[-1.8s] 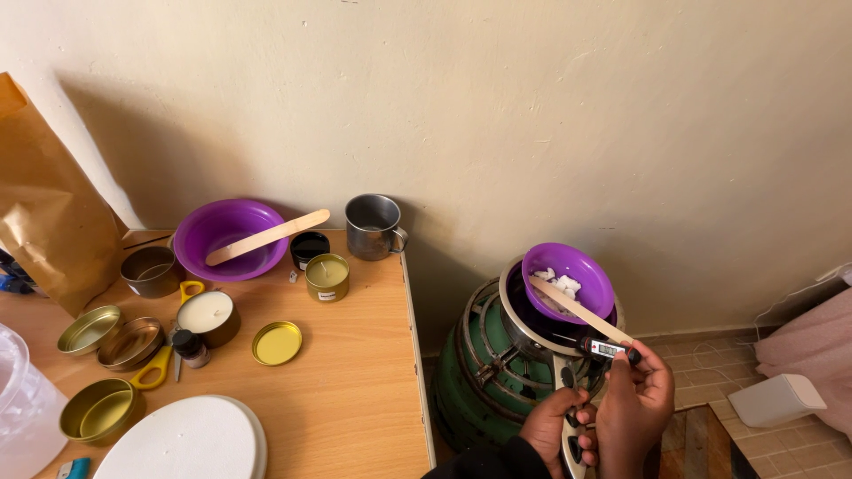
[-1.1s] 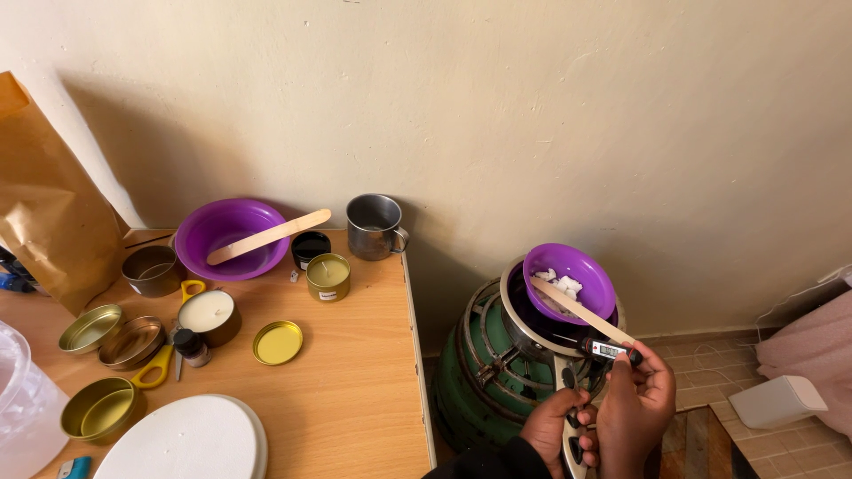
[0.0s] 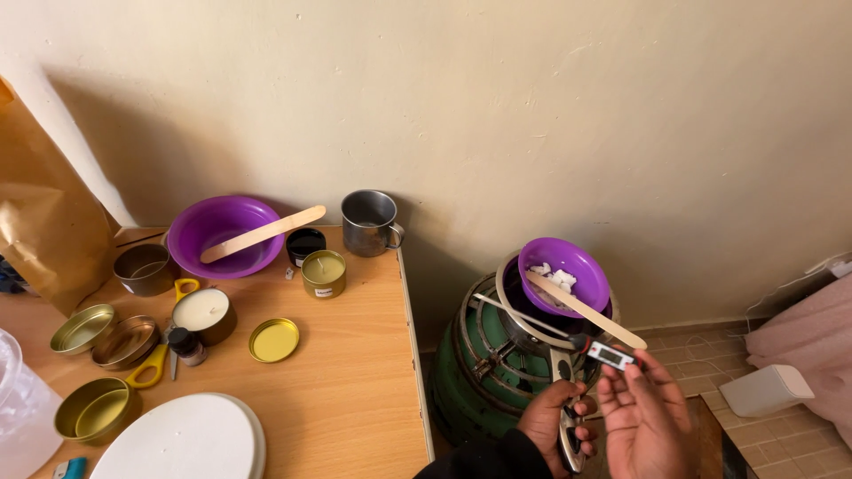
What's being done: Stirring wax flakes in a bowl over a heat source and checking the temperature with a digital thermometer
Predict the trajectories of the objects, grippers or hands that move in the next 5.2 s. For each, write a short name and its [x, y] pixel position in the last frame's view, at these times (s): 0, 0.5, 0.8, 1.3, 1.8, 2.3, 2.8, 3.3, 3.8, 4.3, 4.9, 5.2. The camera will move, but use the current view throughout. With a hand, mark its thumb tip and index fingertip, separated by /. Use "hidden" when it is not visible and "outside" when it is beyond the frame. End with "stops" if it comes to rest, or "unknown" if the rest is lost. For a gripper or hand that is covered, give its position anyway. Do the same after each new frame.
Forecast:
digital probe thermometer: [607, 355] [578, 375] [578, 370] [639, 352] [584, 331] [582, 339] [580, 339] [584, 339] stops
left hand: [584, 386]/[581, 388] [587, 386]/[587, 400] [585, 387]/[581, 403] [584, 387]/[579, 389] [583, 384]/[577, 404] [583, 381]/[578, 409] [580, 378]/[578, 407] [580, 380]/[581, 399] [582, 382]/[581, 401] [582, 382]/[585, 394] stops
right hand: [634, 376]/[637, 356] [606, 396]/[609, 369] [607, 387]/[609, 365] [657, 362]/[678, 353] [598, 340]/[602, 328] [595, 348]/[601, 336] [594, 347]/[599, 336] [596, 351]/[604, 340] [595, 351]/[603, 340] [603, 353]/[607, 341] stops

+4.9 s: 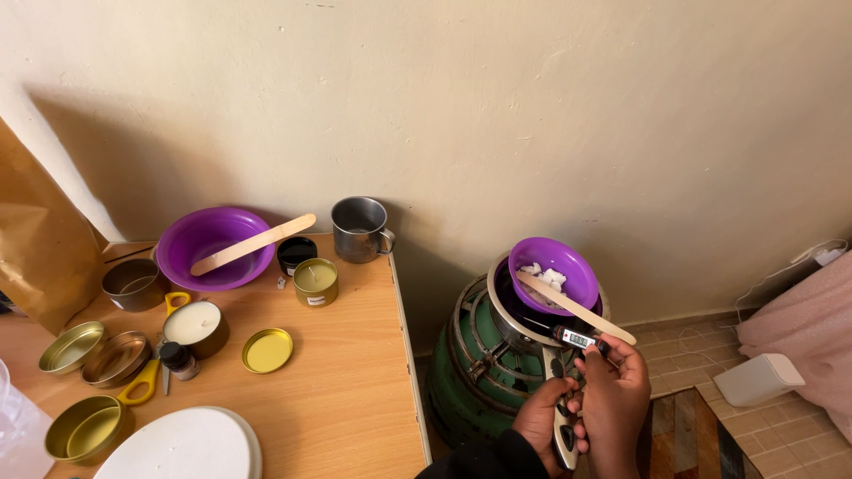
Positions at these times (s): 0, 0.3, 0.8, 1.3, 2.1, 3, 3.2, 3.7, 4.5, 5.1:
digital probe thermometer: [576, 339] [577, 339] [578, 340] [580, 340] [580, 340] [579, 339] [580, 339] [580, 339] [588, 352] [568, 472]
left hand: [574, 380]/[578, 390] [572, 379]/[577, 388] [574, 379]/[578, 388] [573, 379]/[578, 388] [574, 378]/[580, 389] [574, 379]/[578, 389] [574, 379]/[578, 389] [574, 379]/[577, 392] [549, 365]/[569, 384] [458, 427]/[454, 408]
right hand: [594, 351]/[600, 339] [595, 350]/[600, 338] [596, 351]/[601, 339] [594, 351]/[601, 340] [595, 351]/[603, 341] [596, 352]/[602, 341] [595, 351]/[602, 341] [596, 351]/[603, 340] [600, 365]/[610, 354] outside/[602, 471]

